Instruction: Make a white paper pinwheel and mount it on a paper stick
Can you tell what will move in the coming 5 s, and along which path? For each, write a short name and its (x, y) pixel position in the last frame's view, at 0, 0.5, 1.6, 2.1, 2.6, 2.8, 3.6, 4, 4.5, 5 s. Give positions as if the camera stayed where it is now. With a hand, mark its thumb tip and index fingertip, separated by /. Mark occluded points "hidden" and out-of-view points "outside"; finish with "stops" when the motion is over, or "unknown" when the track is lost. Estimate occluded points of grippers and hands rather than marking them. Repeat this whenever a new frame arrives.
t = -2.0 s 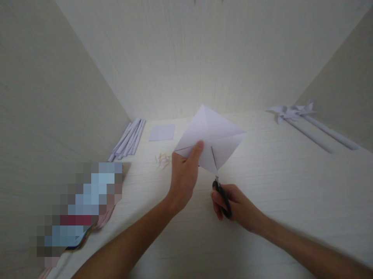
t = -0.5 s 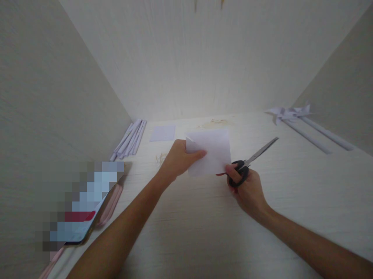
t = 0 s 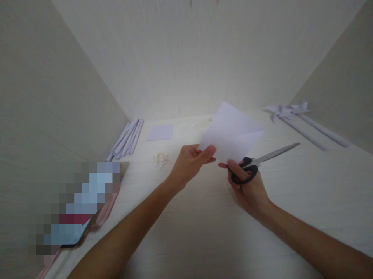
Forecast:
white paper square: (231, 135) (205, 128) (202, 128) stops
black-handled scissors: (256, 162) (243, 165) (218, 181) (218, 179) stops
left hand: (215, 143)/(220, 153) (202, 138)/(205, 139) (202, 133)/(201, 135) (202, 132)/(200, 133) (202, 133)/(201, 135) stops
right hand: (227, 161)/(234, 168) (218, 169)/(217, 181) (208, 189)/(218, 209) (209, 187)/(219, 209) (208, 188)/(218, 209) (208, 188)/(218, 209) stops

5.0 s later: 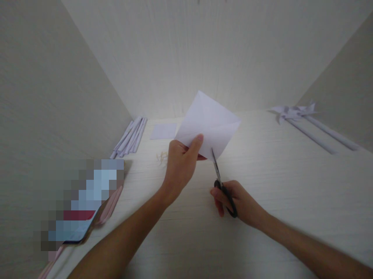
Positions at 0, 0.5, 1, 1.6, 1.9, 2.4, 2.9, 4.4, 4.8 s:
white paper square: (206, 127) (207, 127) (207, 128) (214, 134) (213, 135) (213, 134) (213, 134) (216, 136) (216, 137)
left hand: (208, 134)/(206, 137) (208, 135)/(207, 138) (207, 135)/(205, 135) (212, 140)/(214, 145) (213, 141)/(215, 149) (212, 141)/(213, 144) (212, 141)/(213, 142) (214, 144)/(217, 147) (215, 144)/(219, 147)

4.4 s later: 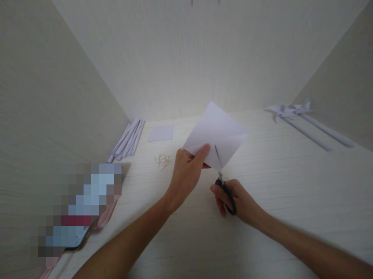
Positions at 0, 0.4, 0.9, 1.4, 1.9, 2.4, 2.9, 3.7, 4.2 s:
white paper square: (215, 137) (215, 138) (205, 130) (207, 144) (206, 154) (220, 137) (197, 126) (200, 127) (201, 127)
black-handled scissors: (221, 179) (222, 179) (218, 179) (246, 160) (244, 159) (253, 163) (235, 167) (220, 183) (220, 182)
left hand: (213, 145)/(216, 148) (214, 145)/(217, 147) (205, 138)/(205, 139) (203, 145)/(202, 152) (204, 153)/(203, 162) (222, 154)/(223, 157) (199, 136)/(196, 131) (202, 134)/(200, 133) (203, 135)/(200, 133)
right hand: (209, 185)/(222, 212) (209, 184)/(221, 211) (207, 188)/(219, 210) (238, 157)/(223, 171) (224, 167)/(230, 175) (229, 164)/(234, 177) (220, 177)/(217, 194) (211, 191)/(218, 212) (209, 191)/(218, 212)

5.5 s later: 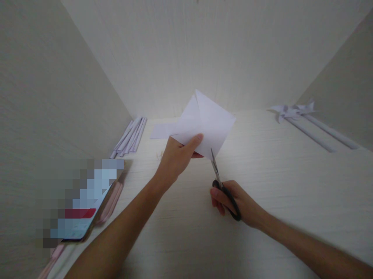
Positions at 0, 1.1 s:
left hand: (204, 134)/(201, 130) (204, 134)/(196, 123)

